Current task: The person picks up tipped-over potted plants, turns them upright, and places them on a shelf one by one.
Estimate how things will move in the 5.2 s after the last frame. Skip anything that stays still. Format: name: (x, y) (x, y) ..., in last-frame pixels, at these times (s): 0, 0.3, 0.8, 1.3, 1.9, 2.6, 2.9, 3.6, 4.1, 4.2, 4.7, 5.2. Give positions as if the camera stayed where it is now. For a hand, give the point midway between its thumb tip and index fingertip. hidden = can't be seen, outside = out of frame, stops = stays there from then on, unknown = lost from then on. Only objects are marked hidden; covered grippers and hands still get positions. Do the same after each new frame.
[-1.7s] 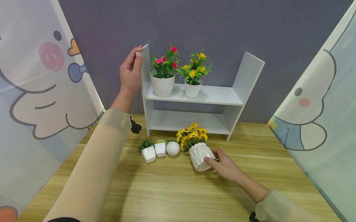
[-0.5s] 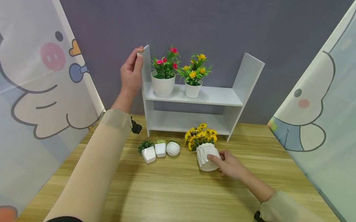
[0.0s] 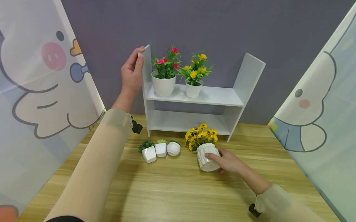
yellow sunflowers in white ribbed pot: (207, 152) (207, 152) (208, 152) (209, 153) (212, 157) (210, 159) (210, 158) (211, 151) stops
right hand: (210, 157) (210, 158) (211, 160) (214, 160) (216, 165) (214, 167) (214, 166) (214, 158) (212, 153) (212, 153) (214, 155) (212, 158)

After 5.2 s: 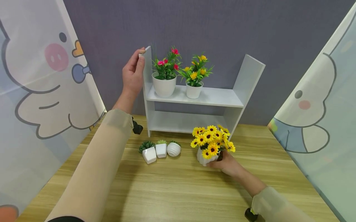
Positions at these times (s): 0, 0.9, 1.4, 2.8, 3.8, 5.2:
yellow sunflowers in white ribbed pot: (210, 150) (210, 151) (212, 152) (232, 114) (234, 90) (227, 86)
right hand: (212, 159) (212, 157) (213, 157) (233, 121) (236, 98) (228, 93)

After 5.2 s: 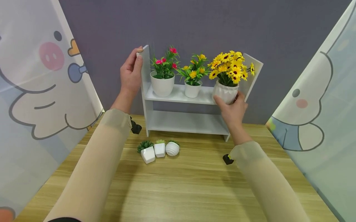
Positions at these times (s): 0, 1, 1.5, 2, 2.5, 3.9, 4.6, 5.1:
right hand: (227, 92) (226, 90) (227, 90) (227, 90) (230, 99) (189, 159) (174, 155) (174, 153)

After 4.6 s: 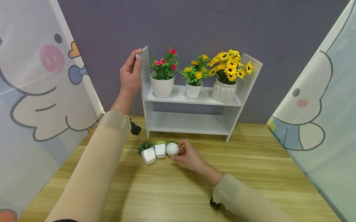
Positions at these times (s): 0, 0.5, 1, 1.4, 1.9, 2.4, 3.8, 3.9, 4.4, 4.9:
right hand: (174, 156) (174, 154) (176, 151) (177, 150) (177, 150) (173, 149) (176, 157) stops

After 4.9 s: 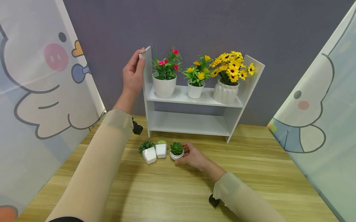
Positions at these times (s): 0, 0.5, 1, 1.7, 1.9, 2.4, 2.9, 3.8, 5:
green succulent in round white pot: (177, 151) (177, 151) (181, 148) (205, 133) (210, 131) (217, 128) (218, 127) stops
right hand: (177, 157) (176, 155) (181, 153) (205, 136) (210, 134) (219, 131) (220, 130) (222, 128) (219, 139)

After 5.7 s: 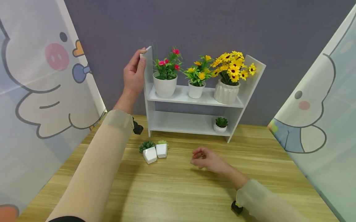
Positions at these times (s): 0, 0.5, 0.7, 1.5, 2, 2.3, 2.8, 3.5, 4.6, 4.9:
light green succulent in square white pot: (162, 149) (162, 149) (162, 149) (162, 148) (163, 148) (163, 148) (165, 146) (166, 146) (171, 148) (172, 148)
right hand: (192, 160) (171, 157) (168, 156) (166, 155) (168, 151) (163, 149) (165, 149) (165, 149) (172, 154) (173, 154)

